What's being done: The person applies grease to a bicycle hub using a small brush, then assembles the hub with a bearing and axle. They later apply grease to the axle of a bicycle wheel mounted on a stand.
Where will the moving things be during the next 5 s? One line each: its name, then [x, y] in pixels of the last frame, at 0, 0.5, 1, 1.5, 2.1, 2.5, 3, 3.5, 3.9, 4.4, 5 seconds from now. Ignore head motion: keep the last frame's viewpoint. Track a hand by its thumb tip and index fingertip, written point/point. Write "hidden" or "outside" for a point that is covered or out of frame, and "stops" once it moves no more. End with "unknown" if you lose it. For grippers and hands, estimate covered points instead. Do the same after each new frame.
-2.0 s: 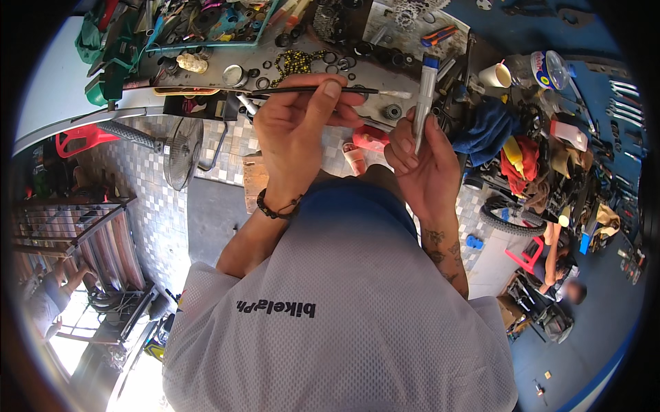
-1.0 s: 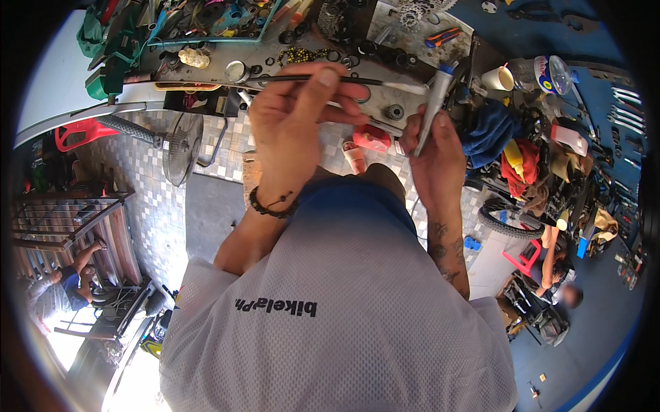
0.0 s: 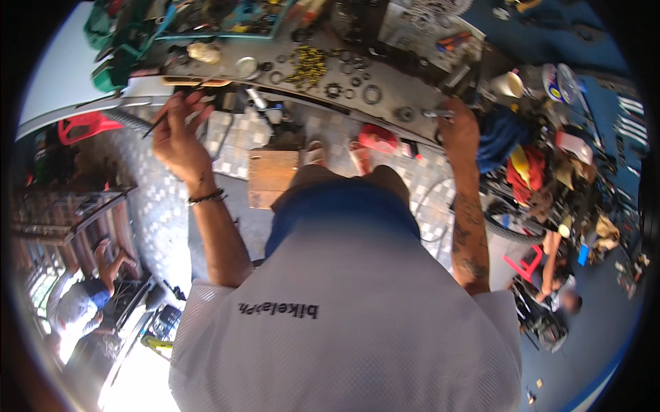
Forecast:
thin black grease brush: [168, 113] [220, 75] [225, 71] [229, 70] [230, 87] [296, 131] [347, 144] [334, 126] [329, 105] [335, 107] [339, 109]
black cylindrical freehub body: [404, 114] [404, 114] [404, 114] [404, 114] [403, 110] [435, 107] [438, 111] [434, 112] stops
left hand: [175, 99]/[181, 93] [231, 71]/[229, 69] [235, 68]/[235, 66] [235, 68]/[236, 67] [236, 80]/[246, 74] [317, 135]/[323, 112] [358, 143]/[373, 128] [358, 129]/[368, 112] [357, 115]/[359, 96] [361, 118]/[367, 101] [364, 115]/[371, 97]
right hand: [443, 117]/[448, 105] [442, 119]/[456, 97] [404, 143]/[421, 132] [390, 139]/[418, 125] [397, 117]/[413, 107] [442, 126]/[435, 86] [450, 130]/[432, 83] [439, 131]/[441, 80] [438, 132]/[439, 80] [447, 126]/[435, 79] [452, 123]/[424, 86]

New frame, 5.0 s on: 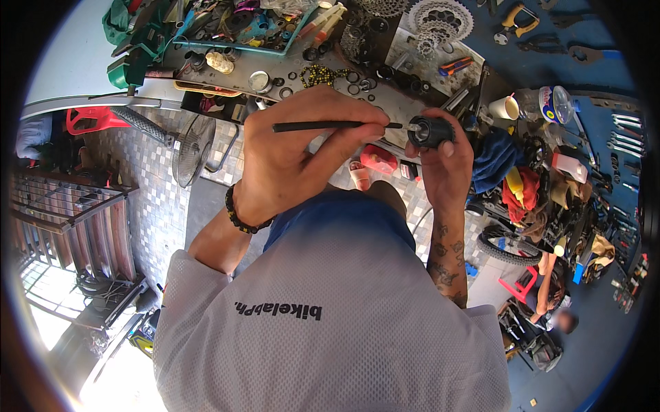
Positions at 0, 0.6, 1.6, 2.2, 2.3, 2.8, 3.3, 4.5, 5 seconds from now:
thin black grease brush: [348, 125] [355, 159] [348, 100] [356, 174] [364, 179] [367, 181] [362, 171] [337, 129] [342, 141]
black cylindrical freehub body: [430, 132] [433, 133] [431, 143] [440, 137] [439, 138] [438, 143] [434, 145] [427, 149] [429, 148]
left hand: [369, 131]/[376, 116] [377, 161]/[396, 145] [353, 101]/[357, 98] [371, 178]/[389, 158] [377, 186]/[395, 167] [375, 186]/[394, 164] [385, 172]/[392, 151] [344, 134]/[348, 116] [363, 147]/[368, 130]
right hand: [447, 142]/[424, 109] [456, 138]/[425, 114] [431, 164]/[437, 117] [464, 117]/[427, 135] [466, 118]/[428, 135] [465, 121]/[427, 138] [460, 132]/[426, 131] [436, 167]/[435, 126] [438, 168]/[437, 126]

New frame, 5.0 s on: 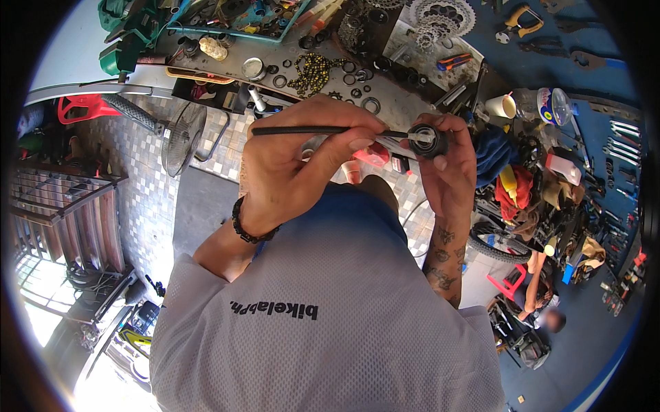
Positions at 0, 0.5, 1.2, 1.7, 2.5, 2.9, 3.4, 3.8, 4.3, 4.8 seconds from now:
thin black grease brush: [340, 130] [350, 171] [334, 150] [342, 128] [339, 128] [346, 115] [345, 114] [341, 113] [343, 121] [348, 120]
left hand: [362, 136]/[368, 119] [374, 175]/[392, 161] [354, 150]/[379, 147] [355, 137]/[374, 127] [357, 136]/[367, 116] [350, 121]/[353, 102] [345, 115]/[351, 102] [350, 124]/[358, 102] [357, 131]/[371, 113] [364, 132]/[382, 114]
right hand: [436, 162]/[436, 120] [439, 159]/[439, 119] [445, 162]/[439, 119] [442, 163]/[438, 119] [435, 162]/[441, 121] [434, 164]/[442, 123] [434, 167]/[444, 126] [437, 167]/[442, 125] [442, 168]/[437, 124] [453, 157]/[432, 124]

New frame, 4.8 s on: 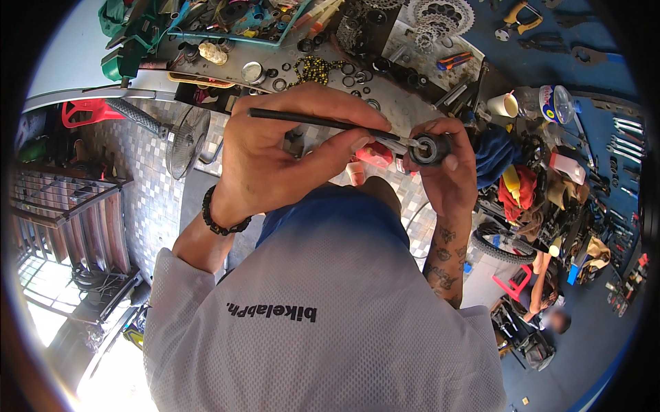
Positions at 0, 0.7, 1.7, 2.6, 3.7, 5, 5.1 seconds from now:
thin black grease brush: [338, 125] [347, 146] [309, 161] [226, 77] [236, 142] [316, 152] [311, 136]
black cylindrical freehub body: [428, 149] [430, 154] [428, 153] [429, 143] [421, 132] [413, 141] [411, 142]
left hand: [355, 136]/[372, 118] [366, 152]/[395, 144] [329, 162]/[356, 170] [226, 75]/[226, 69] [266, 133]/[268, 107] [344, 153]/[348, 137] [342, 145]/[343, 130]
right hand: [449, 159]/[429, 125] [455, 151]/[422, 133] [454, 148]/[419, 133] [436, 155]/[432, 121] [435, 146]/[428, 112] [407, 164]/[428, 122] [405, 166]/[427, 123]

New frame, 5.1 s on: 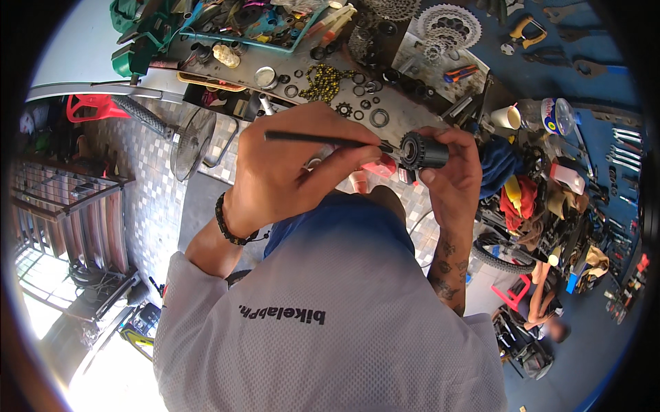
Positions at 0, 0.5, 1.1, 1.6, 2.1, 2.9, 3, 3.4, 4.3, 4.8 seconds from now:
thin black grease brush: [335, 141] [342, 103] [335, 106] [334, 128] [345, 162] [346, 179] [348, 179] [347, 174] [338, 148] [342, 142]
black cylindrical freehub body: [424, 151] [420, 157] [422, 156] [422, 157] [424, 160] [436, 160] [435, 160] [429, 157] stops
left hand: [364, 152]/[366, 137] [355, 109]/[353, 115] [352, 115]/[350, 113] [363, 143]/[366, 128] [374, 169]/[379, 151] [363, 183]/[386, 171] [364, 181]/[388, 169] [371, 171]/[386, 158] [367, 155]/[370, 133] [366, 154]/[376, 137]
right hand: [418, 174]/[438, 133] [410, 181]/[437, 149] [414, 178]/[437, 145] [424, 173]/[432, 137] [444, 158]/[424, 142] [468, 147]/[428, 149] [467, 148]/[429, 148] [452, 154]/[430, 139] [435, 173]/[433, 134] [437, 171]/[436, 132]

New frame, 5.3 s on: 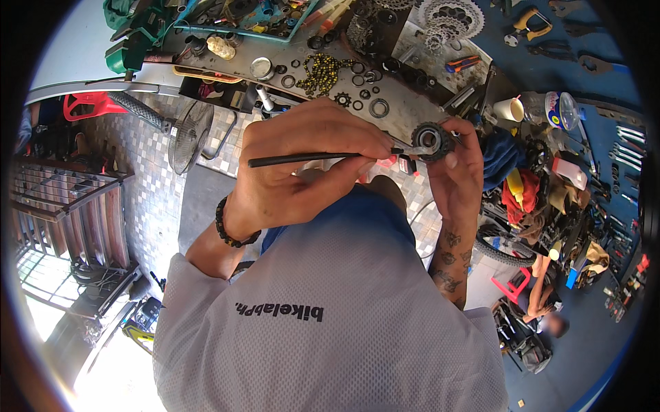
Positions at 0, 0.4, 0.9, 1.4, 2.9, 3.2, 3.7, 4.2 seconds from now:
thin black grease brush: [340, 154] [334, 153] [340, 151] [348, 142] [336, 126] [334, 129] [230, 77] [237, 68]
black cylindrical freehub body: [432, 141] [435, 143] [435, 151] [437, 155] [437, 148] [434, 146] [435, 145] [418, 172]
left hand: [358, 159]/[381, 149] [347, 154]/[374, 149] [345, 161]/[370, 161] [348, 158]/[369, 155] [347, 139]/[361, 121] [348, 141]/[360, 122] [250, 74]/[256, 65] [245, 71]/[240, 68]
right hand: [446, 159]/[440, 120] [458, 148]/[438, 119] [465, 147]/[431, 127] [466, 154]/[432, 131] [440, 171]/[447, 127] [433, 170]/[448, 130] [426, 167]/[450, 136] [399, 183]/[423, 155]

